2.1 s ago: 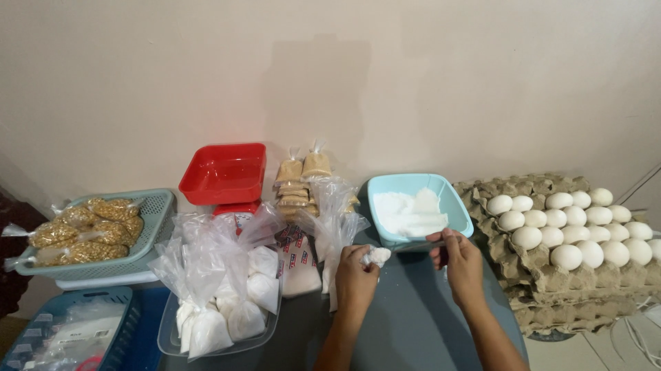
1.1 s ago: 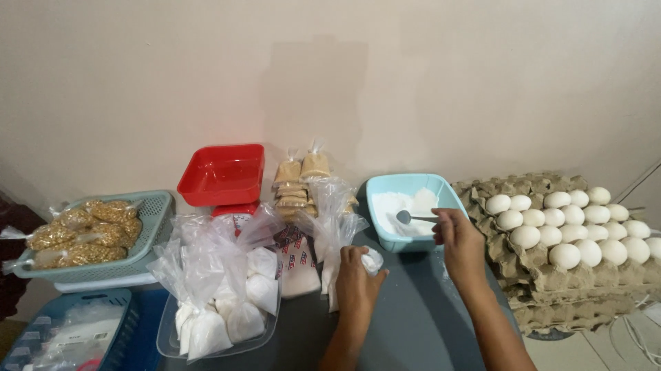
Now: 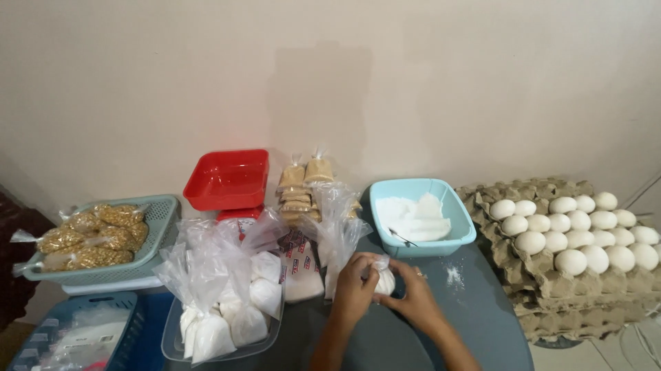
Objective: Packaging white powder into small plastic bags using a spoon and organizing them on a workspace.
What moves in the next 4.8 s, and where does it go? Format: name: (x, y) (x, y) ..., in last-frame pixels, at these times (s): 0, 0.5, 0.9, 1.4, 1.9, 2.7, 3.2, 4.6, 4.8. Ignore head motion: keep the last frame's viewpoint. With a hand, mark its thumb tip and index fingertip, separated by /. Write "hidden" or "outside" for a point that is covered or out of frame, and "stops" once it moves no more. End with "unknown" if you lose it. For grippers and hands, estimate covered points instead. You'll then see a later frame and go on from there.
small clear plastic bag of white powder: (382, 277) (380, 284) (378, 280) (375, 273) (380, 272) (388, 275) (375, 255) (241, 170) (241, 170)
left hand: (372, 268)/(376, 264) (384, 273)/(380, 270) (376, 244)/(381, 245) (374, 217)/(380, 211) (379, 228)/(381, 221) (387, 298)/(380, 277) (379, 264)/(360, 273) (224, 165)/(223, 171) (230, 167)/(225, 172)
right hand: (373, 295)/(384, 261) (370, 297)/(382, 288) (363, 301)/(378, 290) (368, 308)/(381, 297) (370, 307)/(372, 288) (381, 308)/(389, 275) (388, 285)/(397, 256) (384, 291)/(384, 280) (385, 291)/(385, 280)

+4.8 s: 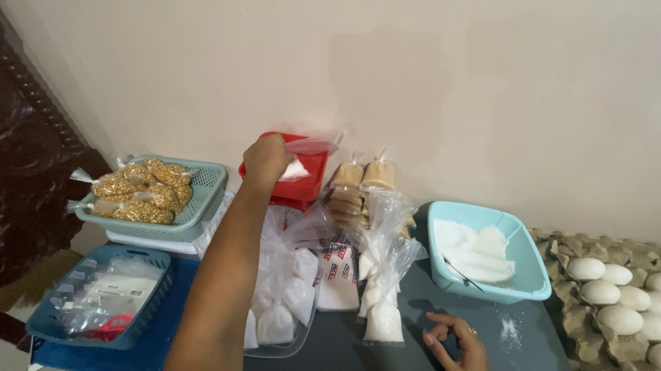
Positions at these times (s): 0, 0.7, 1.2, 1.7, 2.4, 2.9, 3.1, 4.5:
small clear plastic bag of white powder: (297, 162) (296, 162) (296, 163) (295, 163) (295, 162) (296, 153) (302, 138) (433, 335)
left hand: (287, 156)/(281, 161) (277, 155)/(278, 152) (277, 155)/(278, 151) (274, 153)/(280, 154) (275, 157)/(278, 160) (275, 136)/(282, 147) (278, 117)/(285, 126) (439, 330)/(434, 314)

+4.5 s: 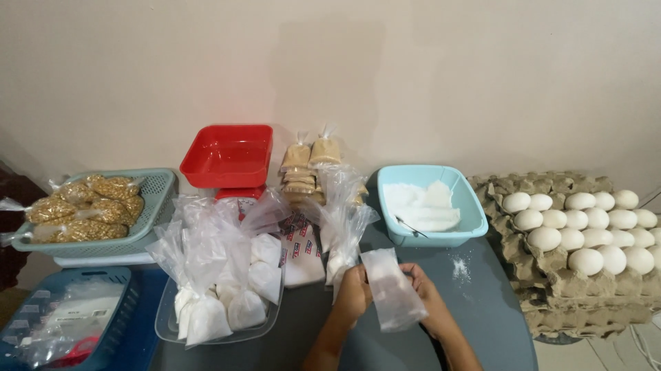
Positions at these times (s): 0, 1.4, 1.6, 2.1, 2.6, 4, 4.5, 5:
small clear plastic bag of white powder: (391, 289) (395, 269) (395, 269) (397, 266) (393, 256) (393, 243) (395, 247) (390, 262)
left hand: (393, 282)/(388, 270) (406, 314)/(402, 303) (408, 318)/(403, 301) (415, 309)/(404, 291) (408, 293)/(403, 281) (388, 219)/(386, 213) (404, 232)/(400, 226) (386, 241)/(386, 234)
right hand: (395, 289)/(395, 274) (392, 179)/(396, 202) (391, 175)/(388, 196) (384, 178)/(384, 202) (376, 183)/(382, 205) (403, 215)/(400, 205) (407, 230)/(398, 216) (397, 251)/(398, 230)

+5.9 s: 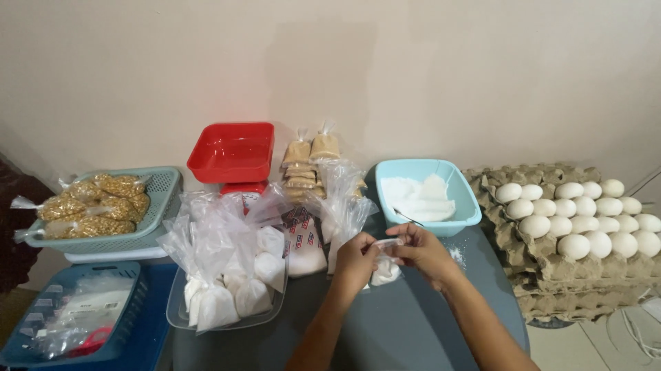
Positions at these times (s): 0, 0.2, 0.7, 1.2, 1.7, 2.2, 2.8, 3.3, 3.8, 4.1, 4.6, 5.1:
metal spoon: (408, 218) (408, 218) (408, 218) (408, 218) (408, 218) (408, 218) (433, 205) (424, 209) (426, 209) (433, 210) (426, 212) (442, 209)
left hand: (381, 244)/(379, 245) (379, 247)/(377, 242) (389, 259)/(380, 246) (387, 251)/(381, 242) (375, 256)/(386, 255) (379, 259)/(389, 248) stops
right hand: (386, 252)/(387, 232) (387, 251)/(388, 238) (395, 250)/(386, 239) (391, 249)/(390, 244) (389, 251)/(388, 236) (418, 227)/(433, 216) (458, 198)/(446, 200) (451, 206)/(435, 206) (463, 209)/(447, 209) (474, 210)/(458, 208) (460, 206)/(444, 209) (489, 208)/(471, 207)

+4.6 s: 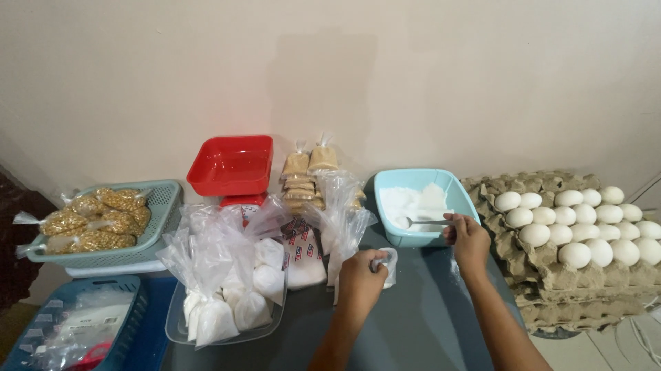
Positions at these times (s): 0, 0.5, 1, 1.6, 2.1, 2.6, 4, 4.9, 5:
metal spoon: (427, 222) (442, 219) (443, 245) (426, 249) (407, 244) (410, 218) (403, 225) stops
small clear plastic bag of white powder: (387, 267) (387, 265) (388, 265) (389, 260) (384, 259) (378, 255) (369, 288) (373, 288) (374, 283)
left hand: (379, 266)/(386, 255) (383, 267)/(389, 251) (389, 267)/(390, 249) (392, 265)/(392, 247) (385, 259)/(385, 242) (389, 265)/(374, 239) (356, 279)/(362, 293) (386, 264)/(389, 253) (385, 247)/(388, 241)
right hand: (460, 215)/(444, 219) (489, 217)/(471, 217) (499, 227)/(478, 236) (472, 225)/(455, 238) (435, 235)/(431, 242) (425, 218)/(418, 212) (363, 301)/(358, 280) (364, 306)/(363, 290) (365, 304)/(363, 285)

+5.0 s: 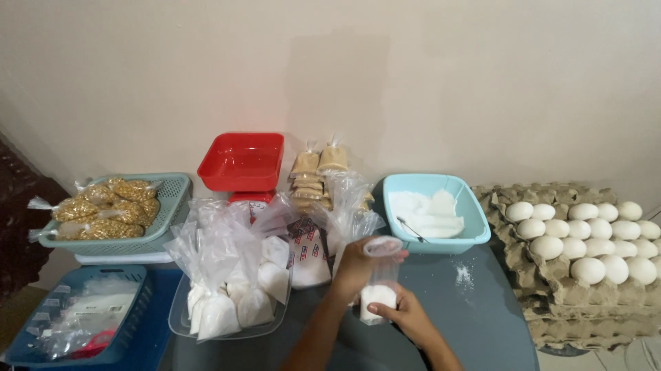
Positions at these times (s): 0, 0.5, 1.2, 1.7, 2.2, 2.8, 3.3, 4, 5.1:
small clear plastic bag of white powder: (380, 285) (375, 271) (373, 267) (329, 272) (330, 282) stops
left hand: (394, 250)/(397, 245) (376, 203)/(391, 208) (338, 209)/(337, 214) (336, 280)/(357, 280) (334, 283)/(356, 282) stops
right hand: (370, 306)/(369, 287) (369, 302)/(368, 285) (370, 303)/(368, 287) (385, 300)/(383, 283) (397, 293)/(399, 264) (379, 282)/(380, 254) (418, 291)/(423, 262) (401, 283)/(402, 256) (412, 286)/(415, 261)

